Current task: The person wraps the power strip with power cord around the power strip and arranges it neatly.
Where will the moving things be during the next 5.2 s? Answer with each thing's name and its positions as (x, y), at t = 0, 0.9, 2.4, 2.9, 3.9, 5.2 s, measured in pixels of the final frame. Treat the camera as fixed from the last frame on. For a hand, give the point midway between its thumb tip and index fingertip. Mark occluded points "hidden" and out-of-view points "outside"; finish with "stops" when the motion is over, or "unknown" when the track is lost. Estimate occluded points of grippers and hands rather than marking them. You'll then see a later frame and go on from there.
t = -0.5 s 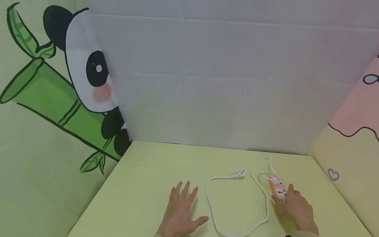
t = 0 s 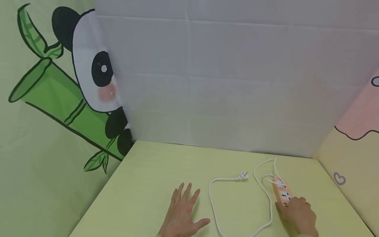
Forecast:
orange power strip with white cord: (284, 196) (270, 169) (261, 183) (257, 172) (256, 160) (234, 179)
left hand: (199, 204) (197, 200) (202, 169) (202, 179) (204, 175) (203, 168)
right hand: (278, 204) (266, 176) (254, 188) (252, 179) (252, 168) (230, 186)

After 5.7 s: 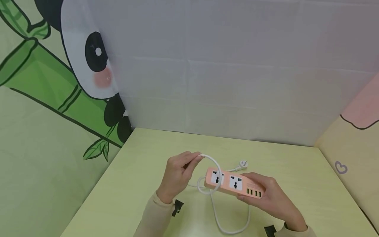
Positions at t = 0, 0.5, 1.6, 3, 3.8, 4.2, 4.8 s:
orange power strip with white cord: (235, 184) (238, 184) (248, 174) (254, 161) (254, 161) (252, 163) (250, 168)
left hand: (197, 159) (199, 159) (208, 167) (207, 179) (206, 181) (207, 179) (205, 175)
right hand: (233, 187) (236, 187) (245, 176) (251, 165) (251, 166) (249, 167) (248, 173)

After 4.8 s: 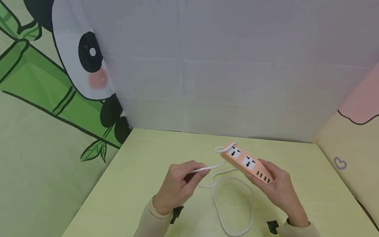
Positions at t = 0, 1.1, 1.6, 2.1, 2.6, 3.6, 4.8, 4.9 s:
orange power strip with white cord: (248, 164) (242, 189) (238, 198) (240, 200) (241, 199) (247, 181) (251, 167) (251, 167)
left hand: (203, 173) (203, 175) (202, 171) (205, 167) (208, 169) (211, 178) (219, 178) (218, 180)
right hand: (246, 169) (239, 191) (237, 200) (239, 202) (241, 200) (245, 182) (250, 168) (250, 168)

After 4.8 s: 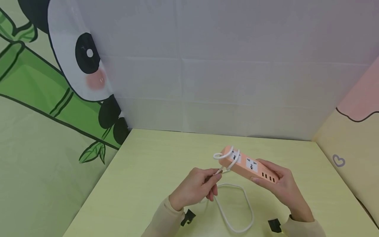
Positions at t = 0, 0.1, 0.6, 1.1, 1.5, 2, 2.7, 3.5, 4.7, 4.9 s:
orange power strip with white cord: (250, 167) (250, 167) (260, 158) (257, 157) (256, 156) (257, 155) (254, 158) (251, 162) (239, 175) (237, 179)
left hand: (218, 178) (217, 180) (214, 187) (208, 184) (202, 183) (198, 178) (196, 179) (201, 181) (200, 163) (202, 158)
right hand: (249, 167) (249, 167) (259, 160) (256, 160) (256, 160) (256, 158) (253, 161) (251, 164) (239, 177) (237, 180)

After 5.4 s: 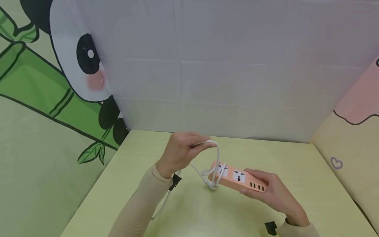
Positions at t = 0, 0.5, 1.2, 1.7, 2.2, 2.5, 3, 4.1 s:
orange power strip with white cord: (238, 178) (241, 181) (240, 184) (239, 185) (239, 187) (240, 186) (244, 185) (251, 177)
left hand: (208, 146) (213, 146) (219, 145) (218, 146) (216, 148) (217, 147) (221, 152) (219, 161)
right hand: (236, 179) (238, 184) (238, 186) (237, 187) (236, 188) (238, 187) (242, 186) (249, 178)

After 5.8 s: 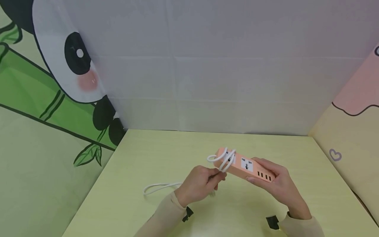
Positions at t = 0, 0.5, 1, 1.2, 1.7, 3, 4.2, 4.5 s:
orange power strip with white cord: (246, 167) (245, 166) (249, 164) (248, 163) (249, 163) (256, 155) (260, 151) (258, 152)
left hand: (219, 178) (219, 184) (219, 189) (216, 190) (214, 191) (216, 183) (209, 179) (209, 180)
right hand: (244, 168) (244, 168) (247, 165) (247, 165) (247, 165) (254, 157) (258, 155) (257, 155)

